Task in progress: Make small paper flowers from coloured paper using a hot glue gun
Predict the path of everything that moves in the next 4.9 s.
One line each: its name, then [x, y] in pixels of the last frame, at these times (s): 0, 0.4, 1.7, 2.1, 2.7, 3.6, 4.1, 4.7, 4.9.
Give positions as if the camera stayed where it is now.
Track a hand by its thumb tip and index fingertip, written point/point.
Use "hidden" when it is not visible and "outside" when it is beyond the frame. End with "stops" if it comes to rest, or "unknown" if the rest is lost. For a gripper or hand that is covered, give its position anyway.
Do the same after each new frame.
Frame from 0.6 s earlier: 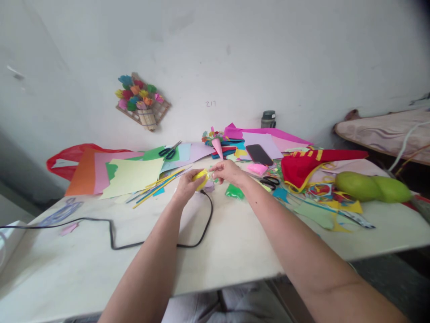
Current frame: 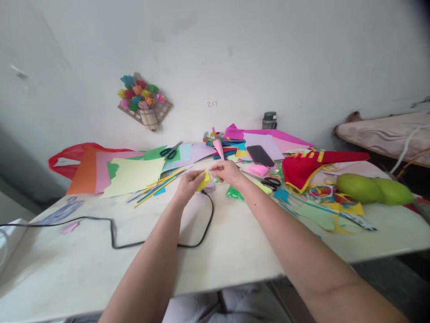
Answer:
right hand: [210, 173]/[208, 171] [213, 174]/[207, 171] [213, 177]/[213, 177] [212, 176]/[209, 174] [214, 175]/[211, 173] [216, 178]/[213, 178] [226, 164]/[224, 160] [221, 167]/[218, 163] [221, 170]/[216, 167]

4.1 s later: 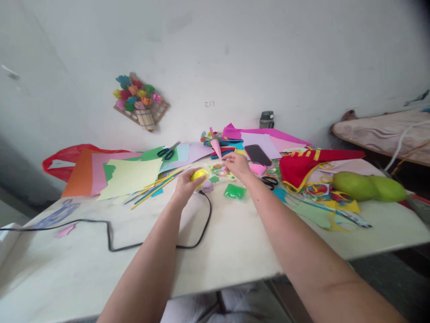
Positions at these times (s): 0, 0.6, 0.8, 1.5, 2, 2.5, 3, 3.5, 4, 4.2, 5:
yellow clay packet: [200, 175] [203, 175] [204, 175] [204, 175] [204, 175] [204, 176] [210, 175] [233, 171] [232, 175] hidden hidden
left hand: [206, 176]/[204, 170] [209, 178]/[206, 169] [209, 178]/[206, 169] [209, 178]/[206, 169] [209, 178]/[206, 168] [209, 178]/[206, 167] [215, 178]/[211, 168] [218, 176]/[212, 164] [212, 174]/[210, 169] [209, 173]/[208, 170] [203, 170]/[203, 172]
right hand: [224, 164]/[221, 160] [218, 167]/[216, 163] [218, 170]/[214, 167] [218, 172]/[212, 170] [215, 171]/[214, 174] [218, 167]/[216, 166] [213, 168]/[217, 170] [238, 165]/[243, 166] [227, 163]/[227, 165] [217, 166]/[218, 171] [208, 174]/[209, 176]

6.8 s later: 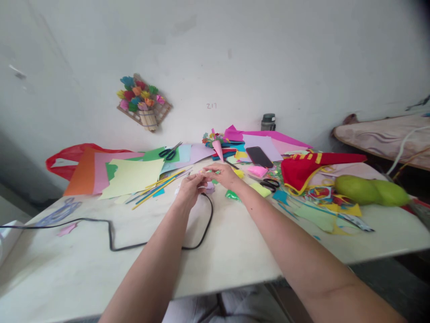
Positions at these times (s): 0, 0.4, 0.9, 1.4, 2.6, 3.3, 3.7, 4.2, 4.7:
left hand: [206, 174]/[207, 177] [202, 170]/[210, 171] [189, 170]/[191, 176] [185, 172]/[184, 174] [181, 177]/[180, 178] [183, 176]/[182, 177] stops
right hand: [205, 174]/[203, 171] [208, 168]/[208, 171] [215, 167]/[213, 166] [214, 171]/[217, 171] [216, 167]/[218, 169] [224, 159]/[224, 169] [222, 164]/[221, 169] stops

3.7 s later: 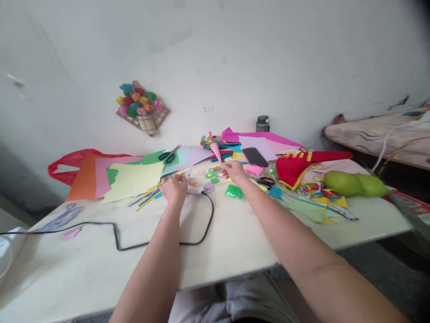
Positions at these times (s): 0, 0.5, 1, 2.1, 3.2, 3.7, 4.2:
right hand: [221, 164]/[220, 169] [220, 165]/[223, 171] [220, 166]/[221, 171] [220, 165]/[223, 173] [223, 165]/[223, 170] [221, 166]/[224, 172] [214, 178]/[212, 179]

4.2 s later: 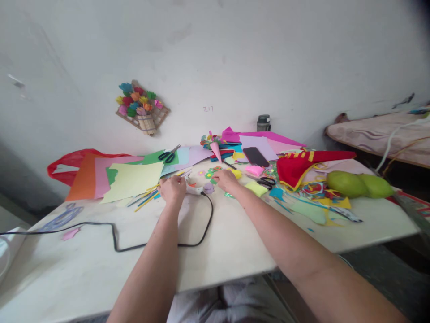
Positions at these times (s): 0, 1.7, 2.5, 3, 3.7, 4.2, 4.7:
white hot glue gun: hidden [189, 186] [195, 165] [218, 159] [219, 159] [219, 159] [227, 156]
green paper flower: [209, 176] [209, 176] [209, 176] [209, 176] [212, 173] [212, 173] [218, 170]
left hand: [183, 178]/[182, 180] [186, 190]/[179, 183] [166, 170]/[168, 175] [203, 183]/[201, 184] [213, 182]/[210, 180] [213, 180]/[210, 179] [216, 168]/[212, 170]
right hand: [214, 178]/[212, 179] [206, 178]/[206, 180] [206, 174]/[202, 162] [216, 169]/[217, 167] [216, 170]/[218, 167] [217, 170]/[218, 167] [220, 165]/[222, 163]

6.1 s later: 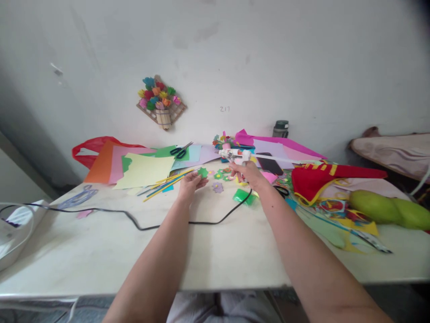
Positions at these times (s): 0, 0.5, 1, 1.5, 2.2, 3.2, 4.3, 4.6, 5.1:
white hot glue gun: [238, 156] [246, 155] [228, 168] stops
right hand: [230, 165]/[232, 170] [235, 163]/[238, 168] [221, 177]/[221, 178] [221, 177]/[223, 178] stops

